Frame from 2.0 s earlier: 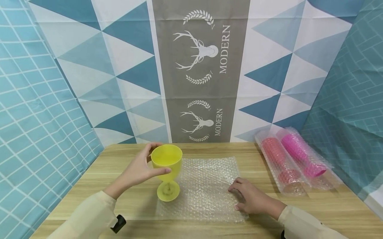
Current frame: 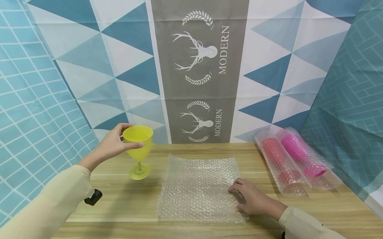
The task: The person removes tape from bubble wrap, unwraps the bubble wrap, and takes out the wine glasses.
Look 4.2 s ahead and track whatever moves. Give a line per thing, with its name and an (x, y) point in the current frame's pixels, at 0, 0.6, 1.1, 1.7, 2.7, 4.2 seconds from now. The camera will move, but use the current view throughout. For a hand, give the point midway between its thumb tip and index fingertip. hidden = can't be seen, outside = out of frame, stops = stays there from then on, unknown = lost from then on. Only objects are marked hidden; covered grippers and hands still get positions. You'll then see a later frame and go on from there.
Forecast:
yellow plastic wine glass: (139, 149) (129, 145) (131, 140) (136, 138) (132, 140) (134, 137)
left hand: (132, 136) (120, 131) (122, 129) (128, 128) (123, 129) (138, 149)

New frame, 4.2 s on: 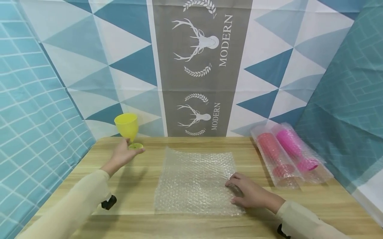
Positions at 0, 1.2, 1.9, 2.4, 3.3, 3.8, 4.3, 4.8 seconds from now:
left hand: (133, 144) (154, 179) (157, 190) (157, 193) (157, 195) stops
right hand: (226, 195) (226, 196) (225, 195) (228, 188) (256, 166) (272, 153) (275, 157) (275, 160)

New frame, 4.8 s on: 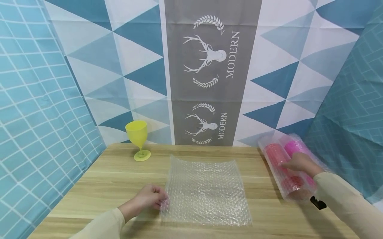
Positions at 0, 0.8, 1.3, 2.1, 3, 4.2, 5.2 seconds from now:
red plastic wine glass: (282, 166) (279, 166) (275, 171) (256, 169) (220, 177) (205, 179) (207, 180)
clear bubble wrap sheet: (283, 169) (281, 169) (277, 174) (259, 176) (223, 184) (206, 188) (207, 188)
right hand: (283, 170) (278, 164) (277, 171) (255, 172) (219, 181) (202, 186) (210, 172)

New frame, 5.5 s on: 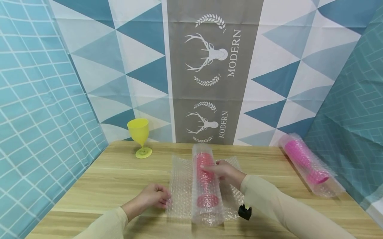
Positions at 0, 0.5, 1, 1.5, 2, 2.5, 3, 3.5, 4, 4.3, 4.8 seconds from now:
left hand: (166, 200) (166, 200) (166, 200) (165, 175) (182, 159) (193, 147) (198, 152) (200, 155) stops
right hand: (207, 168) (202, 172) (202, 169) (200, 171) (204, 163) (201, 165) (201, 165) (200, 166) (202, 166) (202, 173) (202, 176)

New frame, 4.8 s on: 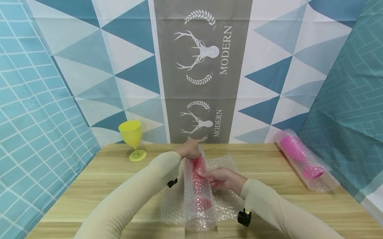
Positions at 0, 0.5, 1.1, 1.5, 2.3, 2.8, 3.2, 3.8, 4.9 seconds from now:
clear bubble wrap sheet: (199, 189) (200, 188) (201, 188) (201, 188) (201, 187) (200, 187) (196, 188) (190, 190) (190, 191)
left hand: (193, 157) (194, 156) (192, 156) (192, 156) (187, 156) (185, 157) (180, 157) (163, 164) (160, 185)

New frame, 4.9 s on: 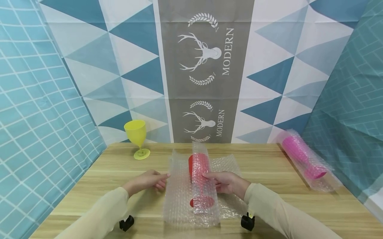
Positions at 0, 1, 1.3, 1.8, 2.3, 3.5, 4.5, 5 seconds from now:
clear bubble wrap sheet: (192, 189) (191, 189) (193, 189) (195, 188) (199, 188) (204, 187) stops
left hand: (164, 182) (165, 195) (164, 195) (164, 194) (163, 194) (163, 191) (164, 171) (190, 165)
right hand: (201, 179) (205, 178) (208, 176) (208, 173) (225, 177) (238, 186) (236, 188) (236, 188)

